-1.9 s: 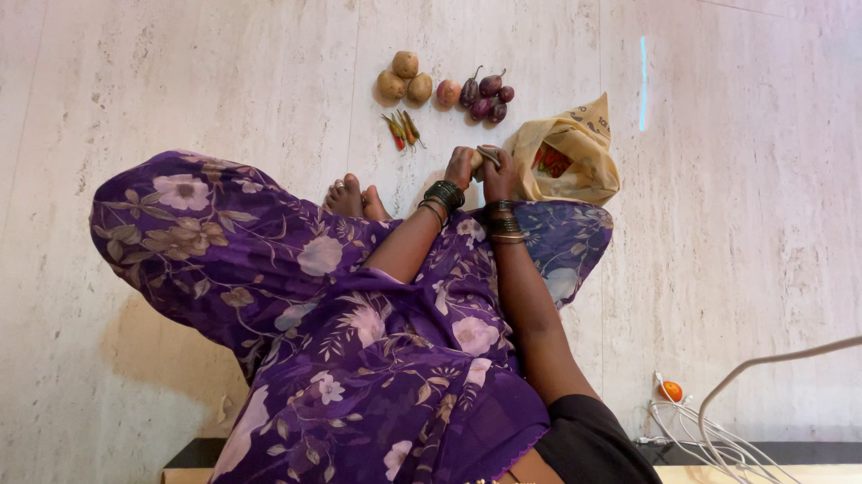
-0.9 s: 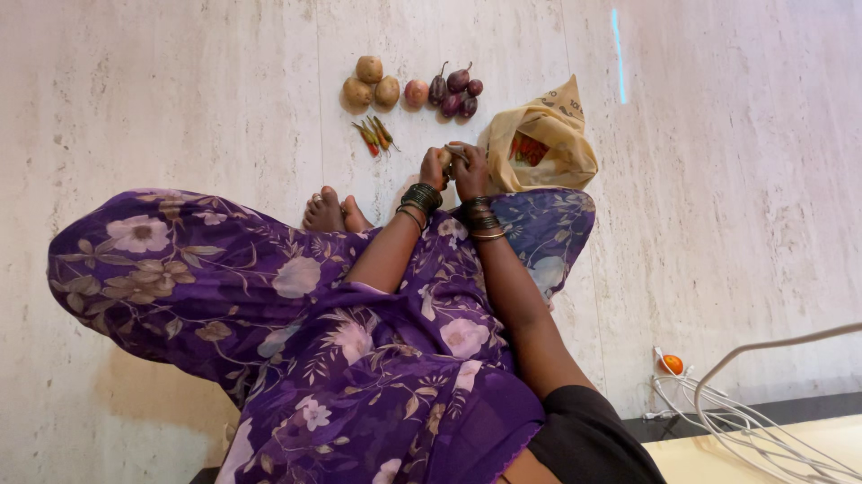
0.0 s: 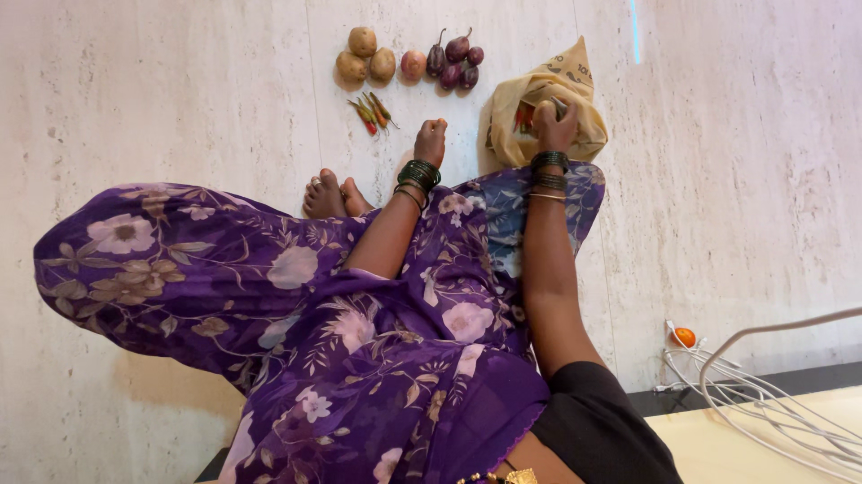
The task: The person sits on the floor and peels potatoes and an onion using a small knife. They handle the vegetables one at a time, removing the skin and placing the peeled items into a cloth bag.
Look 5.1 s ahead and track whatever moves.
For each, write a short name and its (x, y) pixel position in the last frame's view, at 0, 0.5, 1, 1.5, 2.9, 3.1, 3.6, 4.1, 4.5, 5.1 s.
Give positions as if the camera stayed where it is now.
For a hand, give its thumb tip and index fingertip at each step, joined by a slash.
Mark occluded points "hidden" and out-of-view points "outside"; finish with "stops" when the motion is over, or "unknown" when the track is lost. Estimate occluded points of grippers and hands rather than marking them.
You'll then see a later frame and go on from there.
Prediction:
yellow cloth bag: (544, 113) (576, 88) (562, 88) (496, 74) stops
pale potato: (544, 112) (502, 100) (461, 89) stops
bunch of small purple eggplants: (451, 62) (451, 62) (451, 62) (451, 62) (400, 43) (399, 50) (390, 68) (386, 66) (451, 58) (489, 46)
left hand: (446, 111)/(446, 120) (458, 126)/(452, 129) (459, 127)/(455, 128) (439, 111)/(440, 110) (377, 142)/(376, 141) (377, 142)/(377, 142) (375, 144)/(375, 145) (376, 144)/(375, 143) (380, 148)/(377, 146) (385, 152)/(381, 139)
right hand: (546, 100)/(556, 91) (558, 76)/(583, 42) (553, 71)/(546, 69) (468, 27)/(460, 24) (398, 88)/(376, 44) (398, 94)/(374, 52) (385, 113)/(367, 72) (386, 108)/(369, 69) (454, 93)/(438, 56) (491, 78)/(480, 43)

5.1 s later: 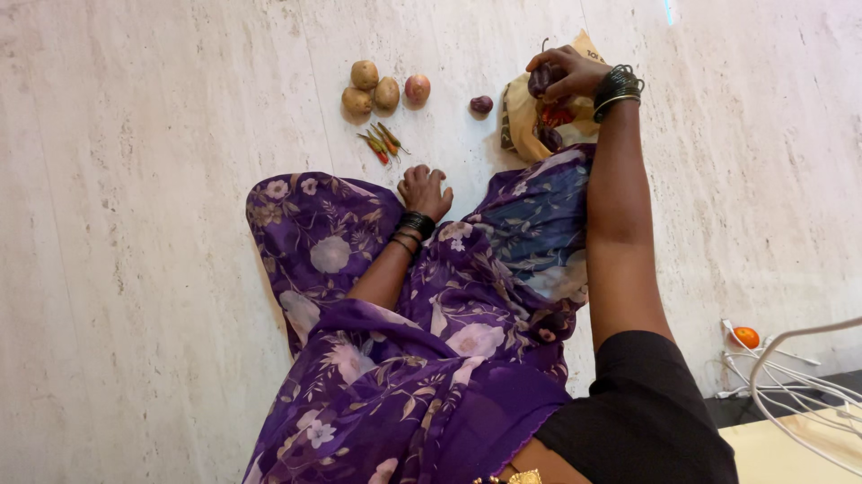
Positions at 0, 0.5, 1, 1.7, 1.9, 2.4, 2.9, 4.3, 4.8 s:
yellow cloth bag: (550, 110) (552, 99) (542, 99) (569, 96) (531, 113) stops
brown potato: (364, 74) (364, 74) (364, 74) (364, 74) (364, 74) (364, 74) (364, 74) (392, 124) (411, 121)
brown potato: (356, 101) (356, 101) (356, 101) (356, 101) (356, 101) (356, 101) (356, 101) (386, 152) (402, 134)
bunch of small purple eggplants: (545, 81) (565, 108) (552, 103) stops
bunch of green and red chilies: (381, 141) (381, 141) (381, 141) (381, 141) (381, 141) (381, 141) (372, 146) hidden (389, 160)
left hand: (450, 189)/(444, 177) (518, 139)/(516, 111) (500, 149)/(494, 119) (495, 159)/(496, 139) (478, 165)/(480, 156) (461, 177)/(464, 171) (374, 148)/(358, 133) (393, 176)/(380, 145) (401, 184)/(397, 165)
right hand: (547, 102)/(531, 70) (553, 127)/(539, 103) (585, 65)/(587, 63) (497, 66)/(494, 68) (466, 104)/(466, 100) (490, 83)/(481, 63) (433, 94)/(437, 68) (393, 170)/(385, 134) (394, 149)/(402, 115)

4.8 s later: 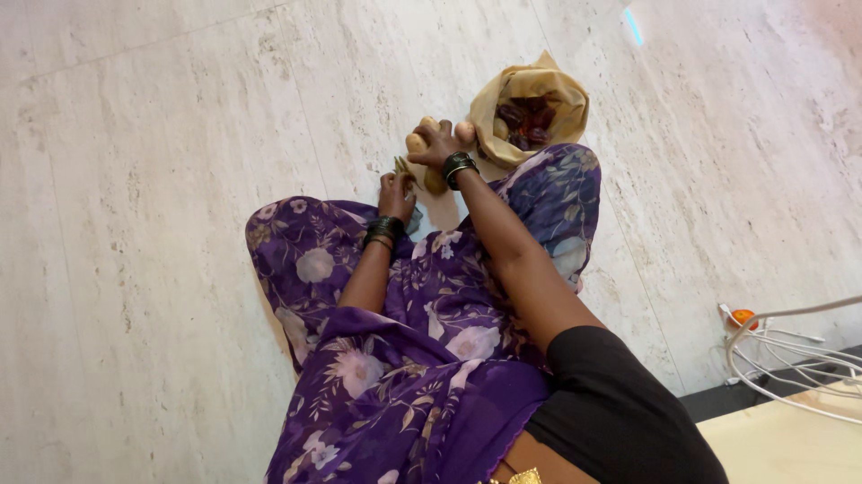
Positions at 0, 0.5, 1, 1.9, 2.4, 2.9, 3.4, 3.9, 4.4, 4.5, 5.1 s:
brown potato: (428, 126) (487, 127) (569, 127) stops
brown potato: (416, 142) (525, 125) stops
brown potato: (435, 180) (435, 180) (435, 180) (428, 184) (448, 143) (475, 136) (505, 129) (540, 120) stops
pink onion: (465, 132) (465, 132) (453, 139) (435, 153) (462, 120) (487, 115) (512, 110) (536, 105) (536, 105) (536, 105) (531, 94)
bunch of green and red chilies: (403, 169) (407, 169) (414, 178) (406, 174) (411, 183) (413, 183) (424, 176) (421, 182) hidden hidden hidden
left hand: (414, 193)/(410, 174) (418, 190)/(411, 167) (426, 189)/(408, 159) (427, 195)/(419, 176) (427, 196)/(420, 184) (427, 197)/(423, 186) (422, 197)/(430, 169) (417, 211)/(417, 207) (427, 214)/(427, 211) (430, 214)/(427, 210) (438, 208)/(435, 201)
right hand: (406, 159)/(412, 127) (514, 136)/(526, 125) (449, 135)/(448, 114) (422, 187)/(419, 164) (445, 160)/(449, 134) (511, 86)/(534, 79) (500, 104)/(502, 99) (424, 198)/(415, 168) (469, 146)/(467, 143) (509, 123)/(506, 119) (518, 121)/(515, 98)

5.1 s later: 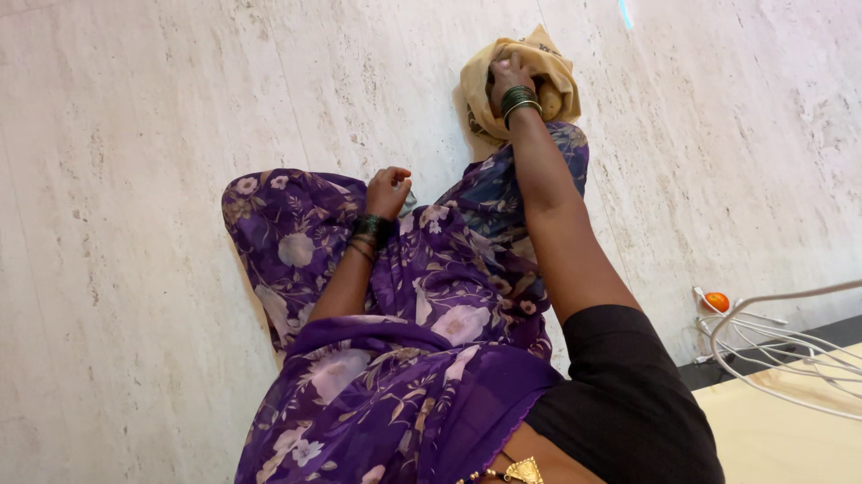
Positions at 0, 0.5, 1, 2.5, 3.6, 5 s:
small grey cloth: (408, 203) (408, 203) hidden (362, 164) (378, 148) (369, 160)
pink onion: (504, 66) (377, 146) (365, 171) (367, 171) (379, 158) (378, 169)
left hand: (408, 184)/(406, 177) (361, 157)/(377, 160) (349, 154)/(362, 155) (353, 152)/(368, 152) (364, 142)/(375, 141) (366, 149)/(373, 145)
right hand: (491, 94)/(488, 71) (389, 126)/(388, 114) (386, 204)/(386, 200) (379, 166)/(364, 155) (392, 151)/(385, 138) (387, 159)/(375, 143)

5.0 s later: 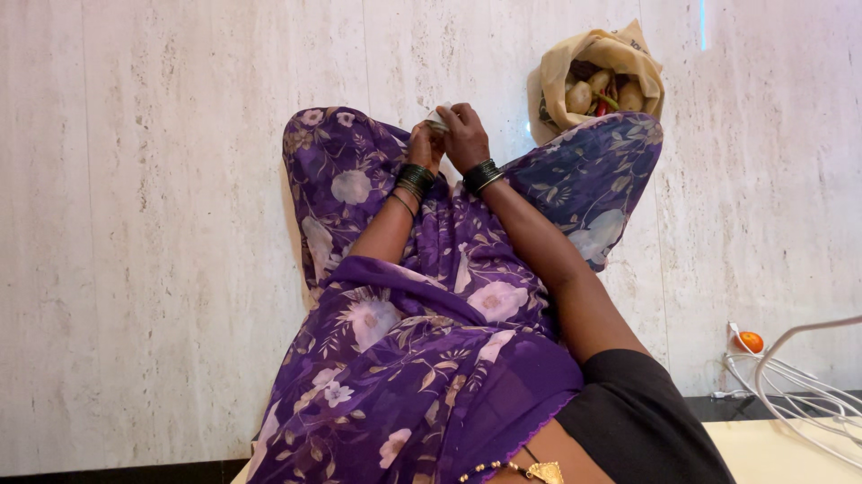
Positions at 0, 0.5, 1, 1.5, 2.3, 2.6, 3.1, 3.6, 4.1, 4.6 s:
small grey cloth: (436, 125) (447, 117) (451, 115) (456, 114) (438, 124) (459, 114) (451, 116) stops

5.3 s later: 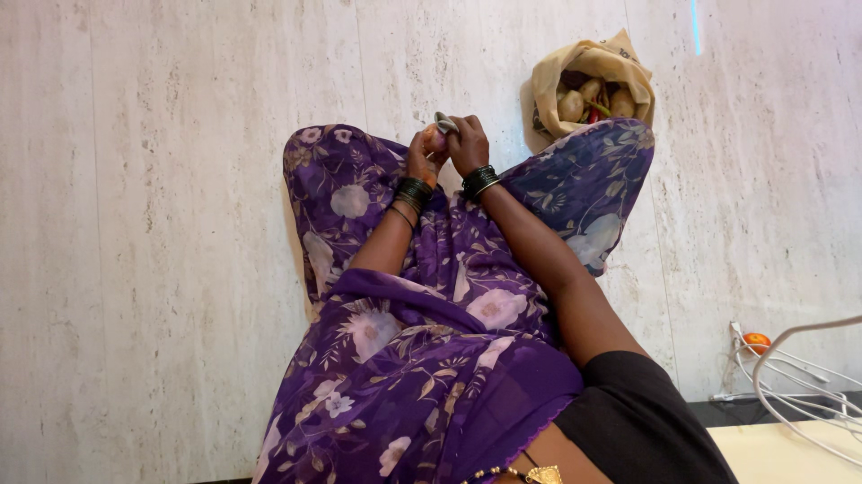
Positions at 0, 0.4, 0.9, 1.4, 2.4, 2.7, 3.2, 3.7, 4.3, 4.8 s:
small grey cloth: (446, 122) (439, 126) (435, 126) (431, 134) (433, 131) (450, 122) (435, 132) (431, 135) (433, 134) (445, 125)
left hand: (422, 127)/(436, 126) (422, 127)/(437, 126) (422, 123)/(435, 125) (423, 122)/(436, 125) (420, 124)/(433, 121) (425, 125)/(434, 122) (414, 126)/(431, 124) (413, 125)/(437, 130) (415, 120)/(440, 141) (418, 119)/(441, 143)

